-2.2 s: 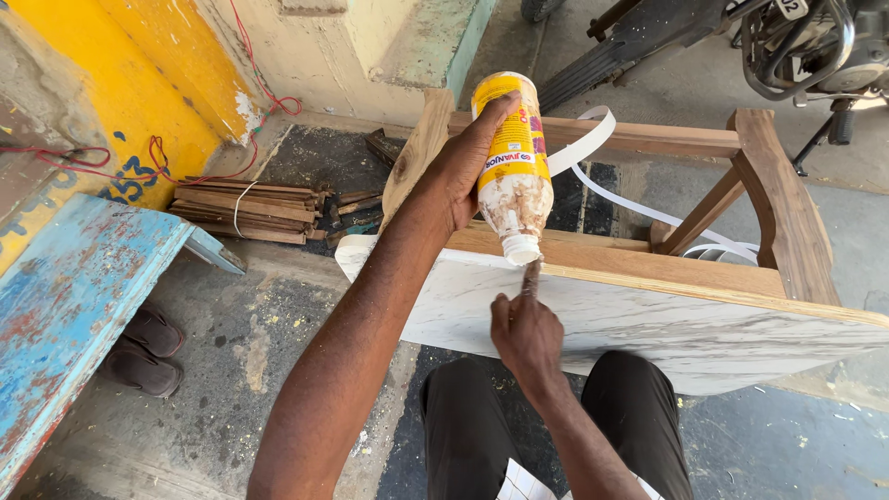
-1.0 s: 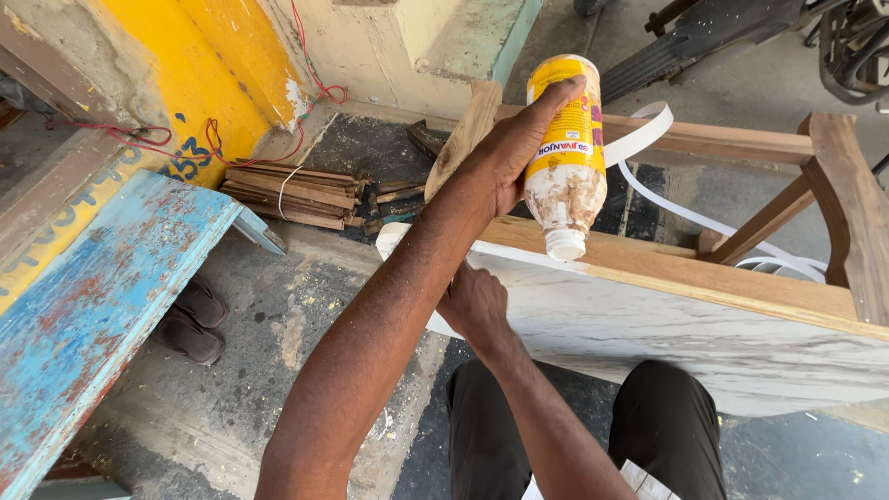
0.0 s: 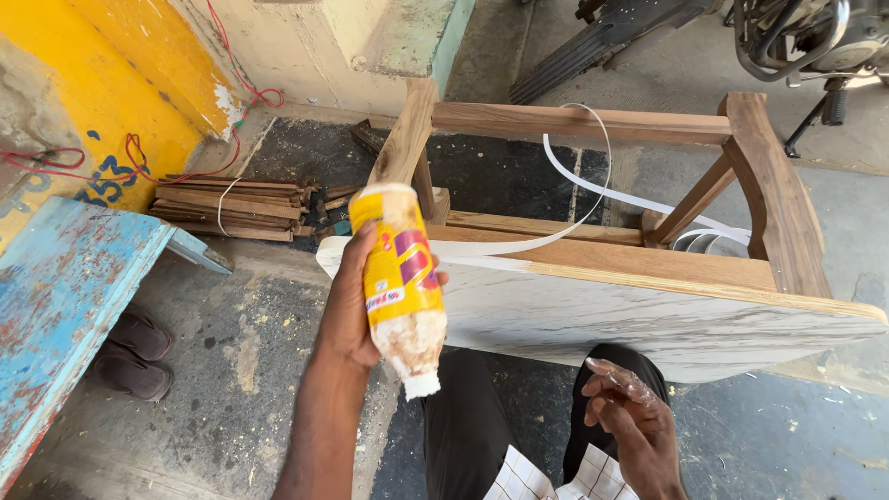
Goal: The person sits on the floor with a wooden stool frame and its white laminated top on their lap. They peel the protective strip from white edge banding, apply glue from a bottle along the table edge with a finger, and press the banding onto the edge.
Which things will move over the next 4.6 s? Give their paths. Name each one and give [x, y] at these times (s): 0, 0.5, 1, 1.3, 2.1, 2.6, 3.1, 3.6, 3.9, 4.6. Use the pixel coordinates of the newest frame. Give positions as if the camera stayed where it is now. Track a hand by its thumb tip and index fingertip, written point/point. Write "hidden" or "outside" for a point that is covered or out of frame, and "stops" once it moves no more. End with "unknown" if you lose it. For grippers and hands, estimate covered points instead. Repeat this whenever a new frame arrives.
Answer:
white glue bottle with yellow label: [400, 285] [383, 309] [377, 299] [352, 326] [367, 337] [365, 292] [337, 248] [351, 257] [347, 270] [343, 326]
left hand: [365, 228]/[415, 236] [332, 284]/[365, 267] [318, 276]/[350, 253] [295, 308]/[324, 285] [316, 314]/[343, 290] [307, 275]/[340, 253] [318, 230]/[304, 197] [301, 236]/[331, 215] [290, 256]/[320, 232] [286, 312]/[313, 287]
right hand: [600, 403]/[592, 366] [521, 441]/[481, 386] [506, 419]/[478, 368] [585, 326]/[564, 272] [632, 285]/[587, 251] [510, 399]/[455, 346] [455, 350]/[434, 325] [457, 376]/[431, 315] [533, 350]/[524, 281] [551, 307]/[553, 259]

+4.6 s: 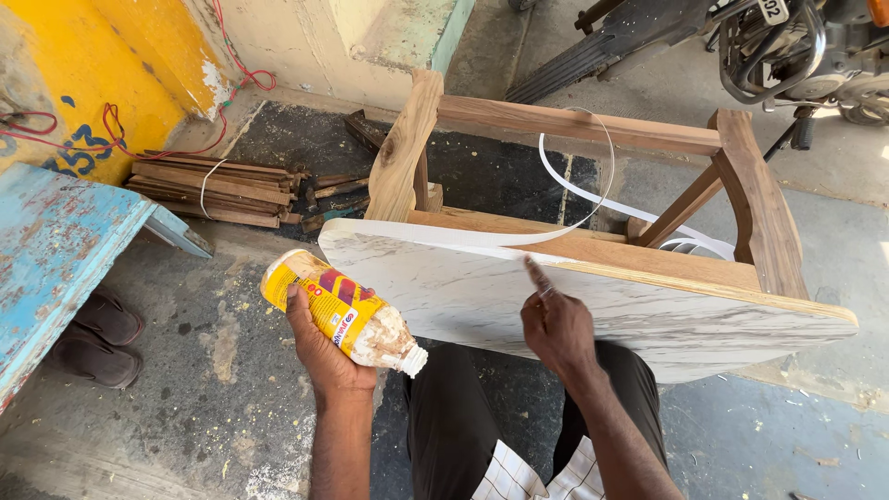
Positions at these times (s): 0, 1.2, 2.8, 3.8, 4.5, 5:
white glue bottle with yellow label: [342, 312] [345, 324] [304, 279] [364, 309] [361, 315] [349, 321]
left hand: [287, 294]/[311, 272] [293, 301]/[317, 282] [255, 268]/[260, 262] [313, 299]/[334, 276] [310, 303]/[332, 282] [298, 308]/[320, 288]
right hand: [545, 303]/[548, 258] [493, 293]/[516, 252] [402, 308]/[369, 286] [616, 277]/[604, 241] [573, 306]/[586, 258] [509, 288]/[534, 239]

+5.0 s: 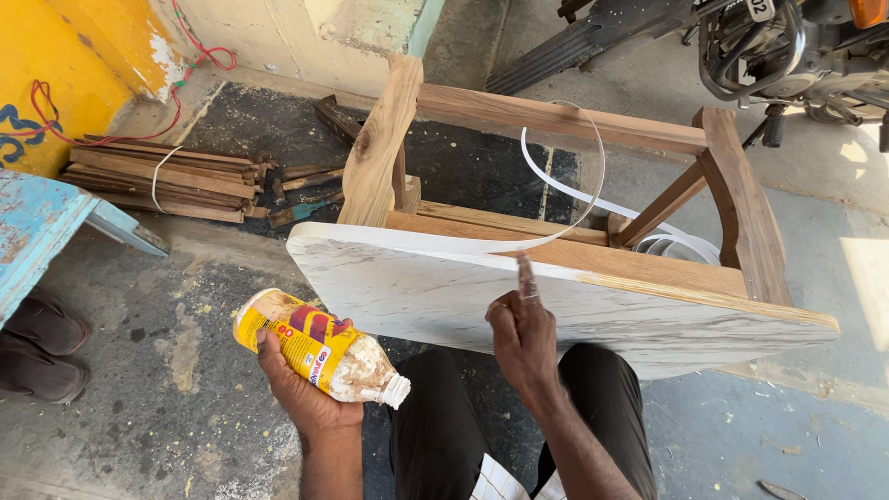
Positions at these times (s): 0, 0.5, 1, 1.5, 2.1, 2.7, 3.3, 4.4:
white glue bottle with yellow label: [318, 349] [314, 356] [319, 358] [333, 352] [386, 334] [468, 227] [532, 203] [370, 292]
left hand: [257, 340]/[284, 310] [250, 347]/[278, 317] [254, 347]/[282, 318] [272, 342]/[297, 313] [339, 312]/[355, 285] [425, 181]/[449, 172] [513, 153]/[493, 130] [313, 272]/[334, 241]
right hand: [497, 307]/[524, 253] [464, 308]/[498, 262] [466, 300]/[481, 259] [515, 315]/[520, 277] [639, 329]/[616, 284] [591, 387]/[558, 319] [565, 356]/[547, 287] [661, 340]/[656, 290]

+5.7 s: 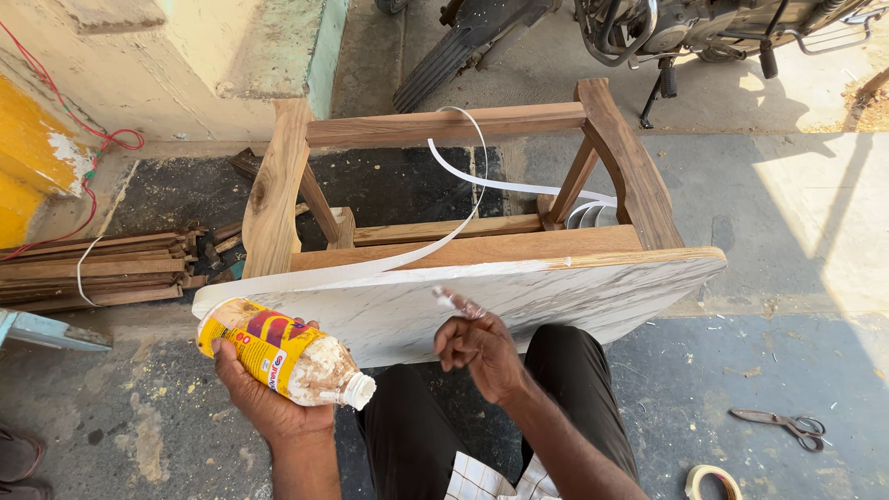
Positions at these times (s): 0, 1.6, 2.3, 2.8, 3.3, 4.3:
white glue bottle with yellow label: [282, 354] [298, 357] hidden hidden [303, 332] [322, 363]
left hand: [212, 349]/[239, 316] [239, 349]/[254, 321] unknown
right hand: [474, 340]/[459, 291] [602, 313]/[600, 263] outside outside [670, 357]/[677, 285] [541, 312]/[535, 255]

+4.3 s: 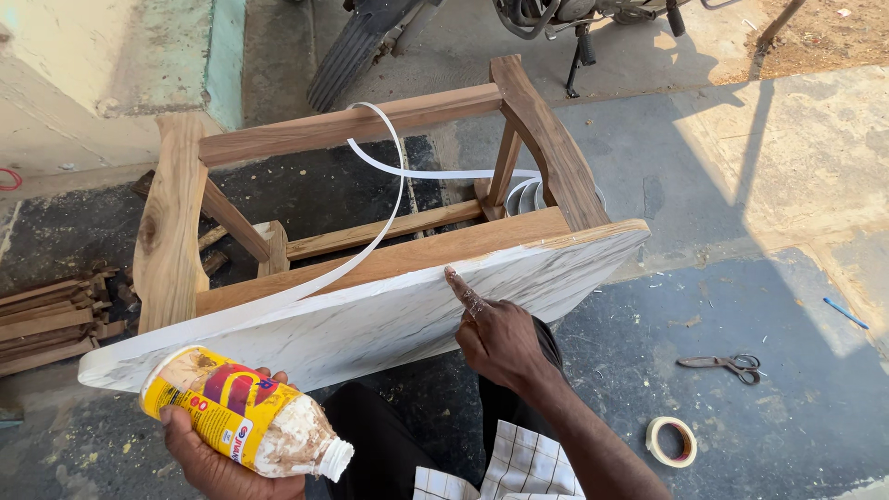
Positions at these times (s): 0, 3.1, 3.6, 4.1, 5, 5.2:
white glue bottle with yellow label: [243, 414] hidden hidden [239, 307] [238, 300] [208, 292]
right hand: [481, 311]/[463, 255] [691, 244]/[664, 219] [642, 267]/[637, 243] [643, 253]/[657, 243] [517, 378]/[481, 330] [412, 382]/[356, 333]

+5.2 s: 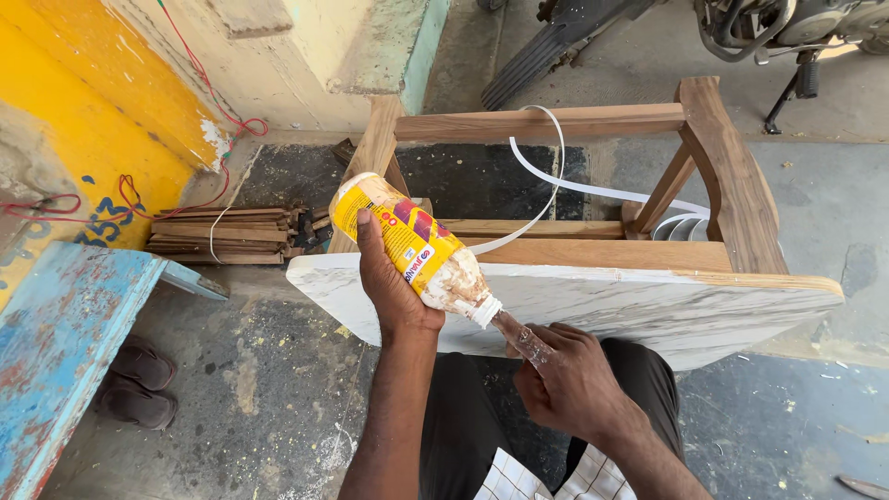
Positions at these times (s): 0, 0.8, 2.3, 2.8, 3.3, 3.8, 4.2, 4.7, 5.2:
white glue bottle with yellow label: [410, 249] [408, 227] [329, 316] [328, 324] [317, 329] [312, 341] [310, 342] [301, 350] [303, 353]
left hand: [356, 220]/[389, 203] [362, 204]/[381, 182] [276, 307]/[293, 278] [271, 312]/[290, 288] [260, 321]/[284, 295] [253, 332]/[276, 307] [249, 334]/[275, 306] [238, 344]/[268, 316] [245, 350]/[269, 325]
right hand: [537, 375]/[503, 315] [475, 354]/[455, 310] [614, 331]/[606, 340] [575, 319]/[562, 332] [606, 311]/[600, 267] [578, 306]/[585, 311] [537, 317]/[547, 301] [464, 313]/[494, 275] [599, 263]/[603, 255]

